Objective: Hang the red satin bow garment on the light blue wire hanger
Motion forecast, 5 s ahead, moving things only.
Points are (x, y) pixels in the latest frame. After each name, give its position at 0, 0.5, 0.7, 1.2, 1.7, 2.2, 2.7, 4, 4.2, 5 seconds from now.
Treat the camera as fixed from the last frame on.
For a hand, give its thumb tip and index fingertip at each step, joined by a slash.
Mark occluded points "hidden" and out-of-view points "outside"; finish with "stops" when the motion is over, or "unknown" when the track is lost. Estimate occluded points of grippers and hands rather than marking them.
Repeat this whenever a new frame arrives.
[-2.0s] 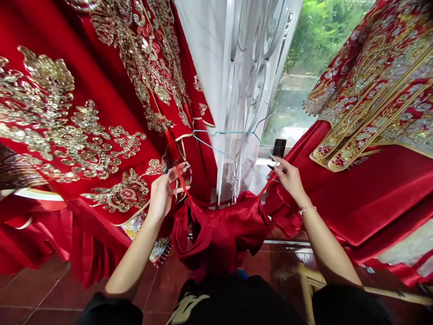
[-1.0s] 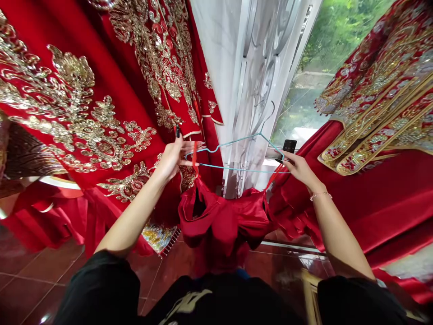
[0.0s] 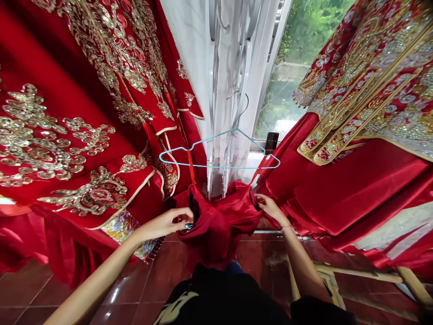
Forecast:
red satin bow garment: (218, 221) (218, 223) (216, 224) (214, 224) (214, 214) (212, 212) (223, 210) (221, 209) (220, 209) (212, 209)
left hand: (192, 224)/(190, 226) (183, 230)/(184, 222) (178, 218)/(177, 212) (163, 191)/(161, 190) (169, 157)/(157, 152) (189, 143)/(187, 132) (193, 150)/(195, 146) (192, 148)/(189, 136) (177, 169)/(179, 156) (171, 168)/(156, 175)
right hand: (257, 203)/(254, 196) (267, 198)/(266, 198) (268, 196)/(266, 196) (267, 200)/(273, 187) (277, 189)/(286, 180) (276, 184)/(285, 176) (289, 184)/(298, 175) (284, 157)/(281, 154) (300, 171)/(297, 169) (252, 147)/(253, 147)

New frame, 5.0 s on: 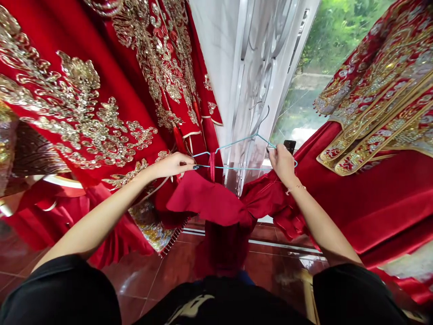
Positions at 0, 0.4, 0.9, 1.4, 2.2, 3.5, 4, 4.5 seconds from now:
red satin bow garment: (229, 209) (228, 206) (234, 205) (233, 203) (238, 200) (237, 200) (235, 202) (238, 206)
left hand: (196, 168)/(182, 173) (211, 148)/(193, 153) (240, 138)/(222, 143) (226, 135)/(231, 132) (236, 147)/(240, 139) (258, 181)/(270, 170) (253, 181)/(265, 168) (263, 181)/(271, 168)
right hand: (269, 153)/(270, 153) (273, 152)/(273, 157) (272, 157)/(270, 161) (272, 161)/(270, 162) (289, 185)/(284, 184) (289, 153)/(287, 160) (277, 148)/(275, 156) (307, 144)/(293, 135)

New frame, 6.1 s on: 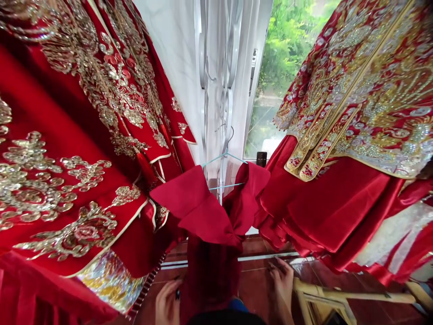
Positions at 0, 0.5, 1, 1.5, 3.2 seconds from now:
red satin bow garment: (215, 221) (220, 225) (219, 230) (217, 229) (217, 225)
left hand: (174, 290)/(175, 278) (209, 180)/(209, 159) (190, 188)/(202, 164) (189, 185)/(197, 162) (162, 169)/(172, 165)

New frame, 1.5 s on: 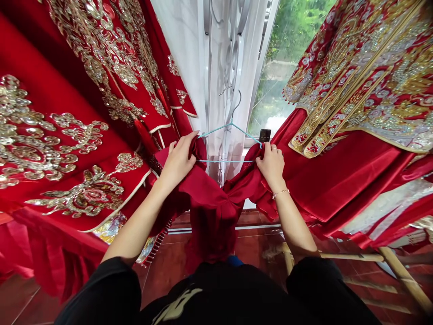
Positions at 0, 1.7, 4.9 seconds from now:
red satin bow garment: (218, 200) (218, 197) (220, 235)
left hand: (191, 156)/(199, 132) (163, 139)/(172, 136) (190, 258)/(190, 260)
right hand: (260, 157)/(261, 145) (279, 153)/(276, 154) (242, 219)/(238, 208)

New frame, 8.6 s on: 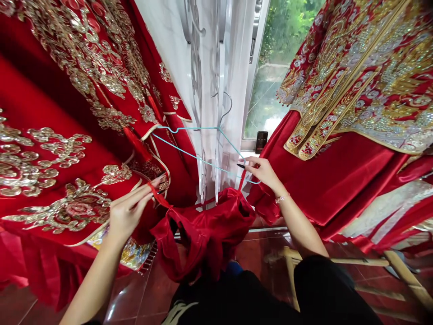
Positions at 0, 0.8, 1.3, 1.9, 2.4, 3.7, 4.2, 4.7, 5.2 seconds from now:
red satin bow garment: (206, 233) (201, 225) (200, 228) (201, 227) (207, 225) (208, 226) (210, 225) (213, 222) (209, 204)
left hand: (152, 192)/(158, 185) (151, 157)/(157, 151) (145, 157)/(153, 153) (162, 156)/(170, 153) (131, 128)/(136, 149) (165, 233)/(153, 234) (148, 207)/(147, 206) (150, 207)/(146, 208) (147, 150)/(140, 145)
right hand: (244, 167)/(240, 161) (253, 154)/(252, 154) (253, 155)/(252, 155) (253, 157)/(251, 156) (257, 162)/(254, 157) (260, 200)/(258, 194) (266, 200)/(265, 201) (264, 214)/(265, 207) (276, 177)/(296, 160)

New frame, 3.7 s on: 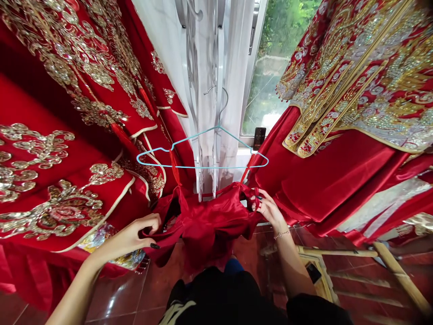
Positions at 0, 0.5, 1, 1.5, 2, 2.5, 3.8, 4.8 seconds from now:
red satin bow garment: (206, 226) (208, 224) (212, 221) (207, 204) (218, 205) (215, 205) (210, 203) (215, 200)
light blue wire hanger: (210, 149) (210, 149) (210, 149) (210, 149) (220, 149) stops
left hand: (162, 236)/(149, 237) (142, 209)/(141, 208) (145, 209)/(141, 209) (140, 149)/(132, 143) (158, 142)/(148, 129) (153, 163)/(159, 145) (181, 134)/(166, 134) (257, 164)/(260, 153)
right hand: (259, 199)/(256, 192) (265, 198)/(263, 199) (263, 212)/(264, 205) (276, 176)/(296, 158) (277, 162)/(286, 133) (282, 159)/(278, 149) (265, 142)/(263, 133) (275, 144)/(267, 147)

